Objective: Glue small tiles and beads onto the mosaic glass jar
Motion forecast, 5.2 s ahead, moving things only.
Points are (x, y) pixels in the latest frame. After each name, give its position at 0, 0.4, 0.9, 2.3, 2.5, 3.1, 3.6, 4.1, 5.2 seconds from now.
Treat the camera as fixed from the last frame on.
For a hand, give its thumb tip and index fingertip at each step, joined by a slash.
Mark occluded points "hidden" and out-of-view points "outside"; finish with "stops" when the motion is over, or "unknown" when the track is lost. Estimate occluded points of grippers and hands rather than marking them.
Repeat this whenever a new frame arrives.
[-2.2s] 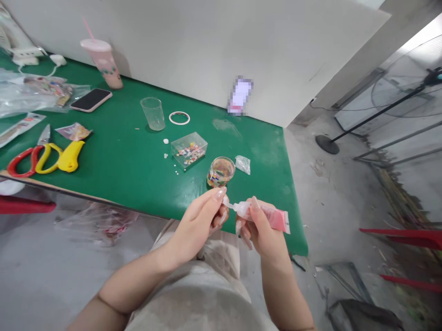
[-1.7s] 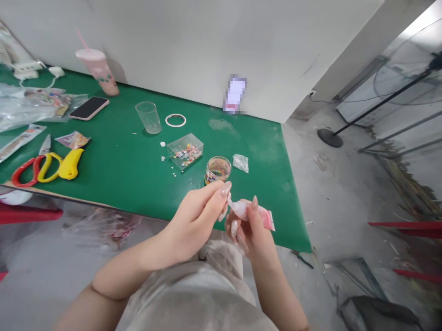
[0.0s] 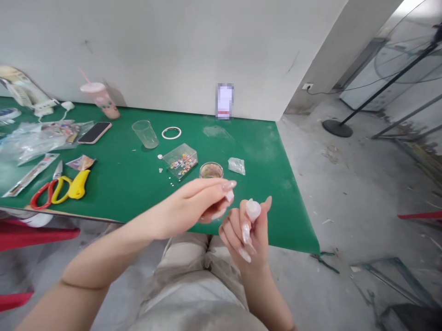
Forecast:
pink and white glue tube: (253, 211) (261, 222) (255, 208) (252, 197) (243, 194) (233, 194) (232, 192) (231, 182) (249, 173)
small white square tile: (229, 196) (230, 211) (223, 207) (221, 207) (223, 206) (229, 204) (229, 203) (224, 190) (202, 185)
left hand: (232, 183)/(213, 207) (233, 196)/(213, 227) (227, 194)/(215, 223) (214, 202)/(226, 224) (217, 201)/(228, 221) (225, 201)/(240, 204) (225, 198)/(243, 195) (221, 182)/(236, 182) (201, 182)/(211, 178)
right hand: (268, 197)/(247, 236) (279, 213)/(247, 243) (264, 197)/(249, 235) (260, 191)/(245, 206) (253, 186)/(239, 201) (245, 188)/(224, 190) (240, 188)/(220, 189) (237, 207)/(230, 185) (242, 175)/(249, 177)

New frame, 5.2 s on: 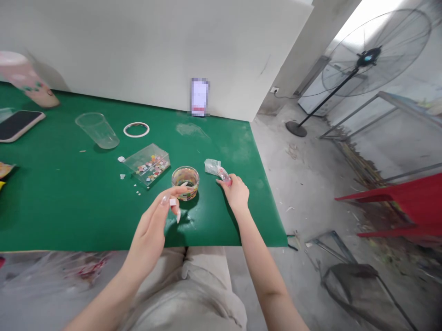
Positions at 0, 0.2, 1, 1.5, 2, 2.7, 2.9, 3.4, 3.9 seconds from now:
small white square tile: (173, 201) (173, 203) (187, 224) (186, 229) (181, 228) (185, 237) (207, 233) (193, 255) (192, 270)
left hand: (171, 198)/(184, 190) (171, 200)/(186, 192) (185, 216)/(204, 224) (180, 219)/(205, 214) (175, 221)/(199, 212) (173, 224)/(199, 239) (160, 234)/(186, 258) (138, 288)/(189, 270) (151, 312)/(192, 279)
right hand: (219, 180)/(225, 180) (220, 180)/(227, 179) (206, 233)/(197, 213) (200, 240)/(182, 225) (197, 235)/(178, 224) (195, 234)/(182, 231) (211, 235)/(198, 233) (208, 251)/(189, 256) (209, 261)/(189, 268)

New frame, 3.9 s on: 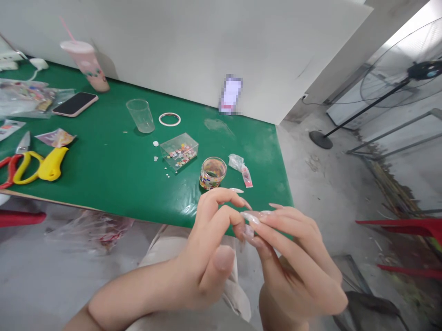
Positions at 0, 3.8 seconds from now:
small white square tile: (249, 231) (276, 244)
left hand: (227, 248)/(243, 241) (233, 243)/(231, 259)
right hand: (259, 230)/(252, 225) (277, 237)/(267, 235)

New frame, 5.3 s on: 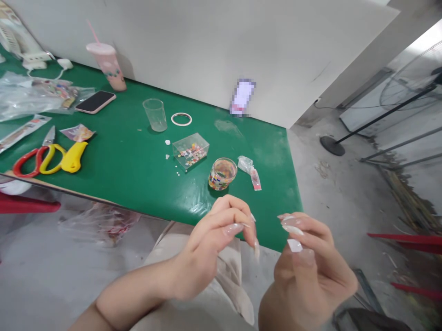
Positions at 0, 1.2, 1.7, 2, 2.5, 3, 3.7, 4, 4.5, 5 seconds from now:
small white square tile: (294, 246) (247, 232) (249, 236) (251, 234) (199, 192) (201, 181) (204, 167) (209, 165) hidden hidden
colorful mosaic glass jar: (222, 176) (222, 176) (222, 176) (222, 176) (222, 176) (221, 173) (221, 175) (221, 176) (215, 186) (212, 193)
left hand: (236, 218)/(254, 254) (249, 216)/(246, 240) (254, 216)/(250, 244) (256, 219)/(257, 244) (201, 185)/(204, 195) (199, 187)/(199, 186) (208, 171)/(204, 168) (214, 173)/(209, 169) (221, 168)/(211, 171) (224, 174)/(208, 171)
right hand: (295, 240)/(286, 236) (246, 229)/(247, 224) (256, 228)/(252, 225) (254, 229)/(261, 216) (256, 213)/(263, 183) (208, 180)/(233, 161) (213, 182)/(232, 163) (216, 182)/(233, 163) (217, 174)/(223, 170) (218, 179)/(215, 180)

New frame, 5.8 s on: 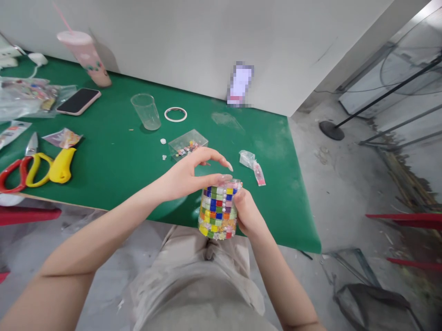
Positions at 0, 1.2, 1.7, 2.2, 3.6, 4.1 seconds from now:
colorful mosaic glass jar: (219, 211) (219, 218) (222, 215) (223, 221) (225, 181) (233, 185)
left hand: (225, 178)/(228, 169) (230, 185)/(224, 190) (225, 183)/(233, 184) (227, 189)/(232, 195) (181, 185)/(252, 179) (256, 250)/(264, 179)
right hand: (236, 190)/(214, 188) (231, 197)/(214, 192) (234, 196)/(216, 187) (235, 201)/(218, 193) (215, 192)/(232, 166) (273, 197)/(272, 180)

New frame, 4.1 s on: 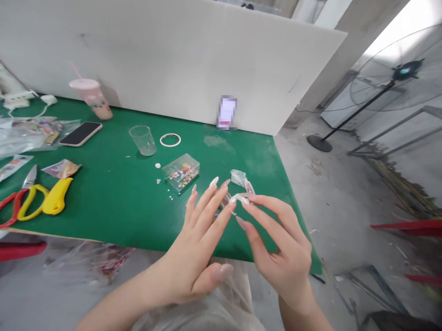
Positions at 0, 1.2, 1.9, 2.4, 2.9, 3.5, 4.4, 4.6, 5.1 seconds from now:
left hand: (234, 273)/(237, 204) (236, 249)/(241, 196) (247, 251)/(258, 213) (247, 246)/(254, 209) (228, 233)/(242, 204) (216, 231)/(233, 198) (219, 273)/(231, 206) (217, 275)/(231, 209) (215, 258)/(233, 212)
right hand: (250, 219)/(243, 205) (260, 218)/(253, 207) (251, 237)/(242, 229) (255, 231)/(238, 222) (251, 235)/(236, 225) (249, 231)/(232, 225) (263, 231)/(246, 227) (265, 232)/(249, 227) (248, 238)/(233, 225)

